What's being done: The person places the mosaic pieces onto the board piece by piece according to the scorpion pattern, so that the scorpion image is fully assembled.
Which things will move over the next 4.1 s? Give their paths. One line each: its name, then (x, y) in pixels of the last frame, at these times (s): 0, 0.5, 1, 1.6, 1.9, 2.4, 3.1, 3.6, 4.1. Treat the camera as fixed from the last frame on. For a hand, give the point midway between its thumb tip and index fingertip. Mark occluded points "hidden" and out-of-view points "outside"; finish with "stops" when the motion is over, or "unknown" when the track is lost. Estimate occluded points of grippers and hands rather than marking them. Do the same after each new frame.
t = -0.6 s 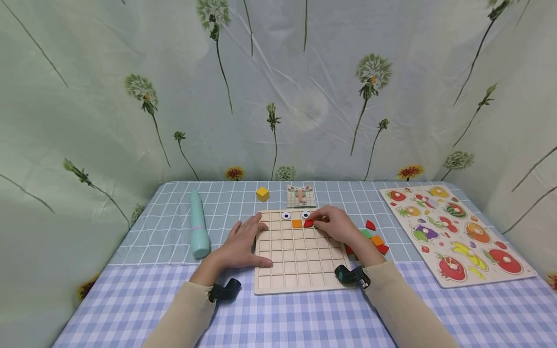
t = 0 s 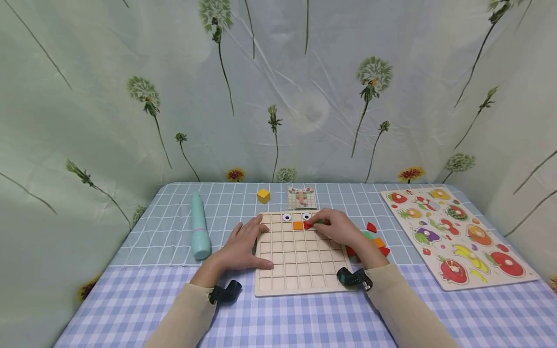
green square tile: (345, 233) (345, 233) (345, 233) (345, 233) (345, 233) (345, 231) (335, 222) (306, 216) (282, 223)
right hand: (308, 226) (319, 223) (342, 221) (343, 231) (343, 231) (343, 234) (334, 224) (303, 219) (278, 225)

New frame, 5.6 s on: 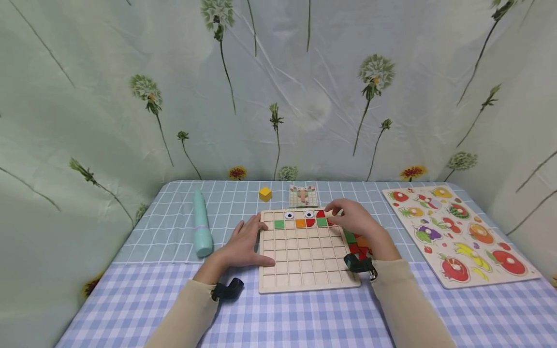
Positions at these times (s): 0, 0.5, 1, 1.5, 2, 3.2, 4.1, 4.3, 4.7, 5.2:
red quarter-circle tile: hidden (344, 223) (343, 221) (340, 218) (336, 211) (308, 214) (292, 222) stops
right hand: (325, 217) (342, 221) (341, 225) (339, 219) (335, 213) (307, 210) (290, 219) stops

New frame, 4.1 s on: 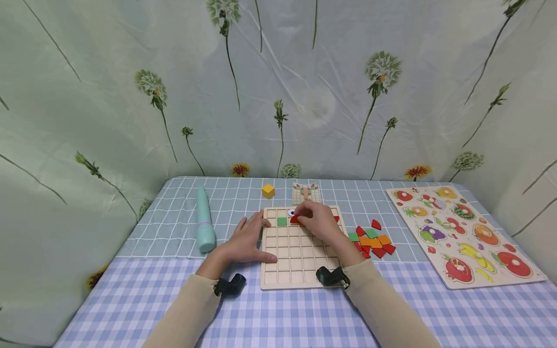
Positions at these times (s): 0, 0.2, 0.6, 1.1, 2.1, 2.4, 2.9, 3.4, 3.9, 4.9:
red quarter-circle tile: (376, 224) (376, 224) (376, 224) (376, 224) (376, 224) (376, 223) (375, 221) (374, 220) (355, 211) (284, 208)
right hand: (293, 217) (293, 218) (292, 219) (291, 220) (314, 212) (340, 212) (365, 220) (370, 225) (352, 210) (281, 205)

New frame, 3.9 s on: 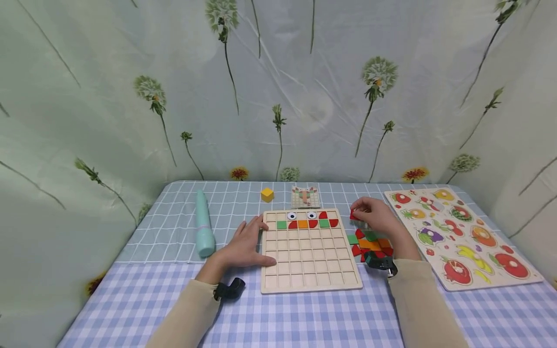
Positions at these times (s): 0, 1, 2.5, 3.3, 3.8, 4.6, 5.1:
red quarter-circle tile: (353, 214) (284, 211) (282, 216) stops
right hand: (351, 212) (280, 209) (304, 216) (311, 217) (313, 219) stops

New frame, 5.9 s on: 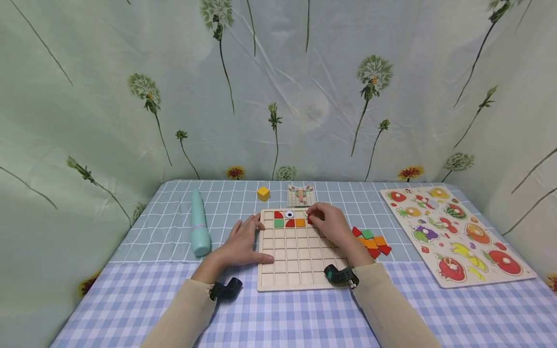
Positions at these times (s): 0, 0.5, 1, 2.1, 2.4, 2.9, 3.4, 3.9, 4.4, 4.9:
red quarter-circle tile: (356, 231) (356, 231) (356, 231) (356, 231) (356, 229) (359, 226) (356, 223) (351, 212) (337, 213) (324, 212)
right hand: (306, 216) (306, 220) (306, 221) (351, 230) (353, 231) (354, 232) (351, 228) (345, 216) (333, 217) (319, 215)

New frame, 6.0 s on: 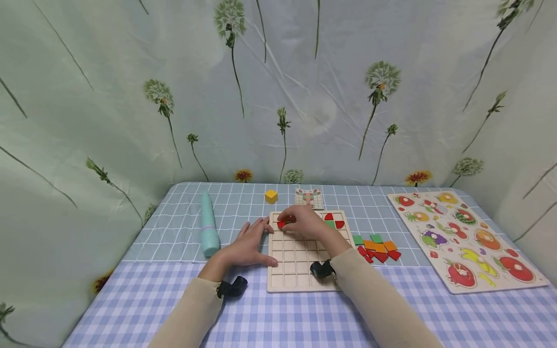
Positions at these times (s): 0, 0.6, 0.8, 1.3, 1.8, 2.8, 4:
orange square tile: (370, 245) (370, 245) (370, 245) (370, 245) (370, 245) hidden (364, 224)
right hand: (277, 226) (274, 227) (273, 228) (275, 226) (293, 221) (359, 236) (360, 224)

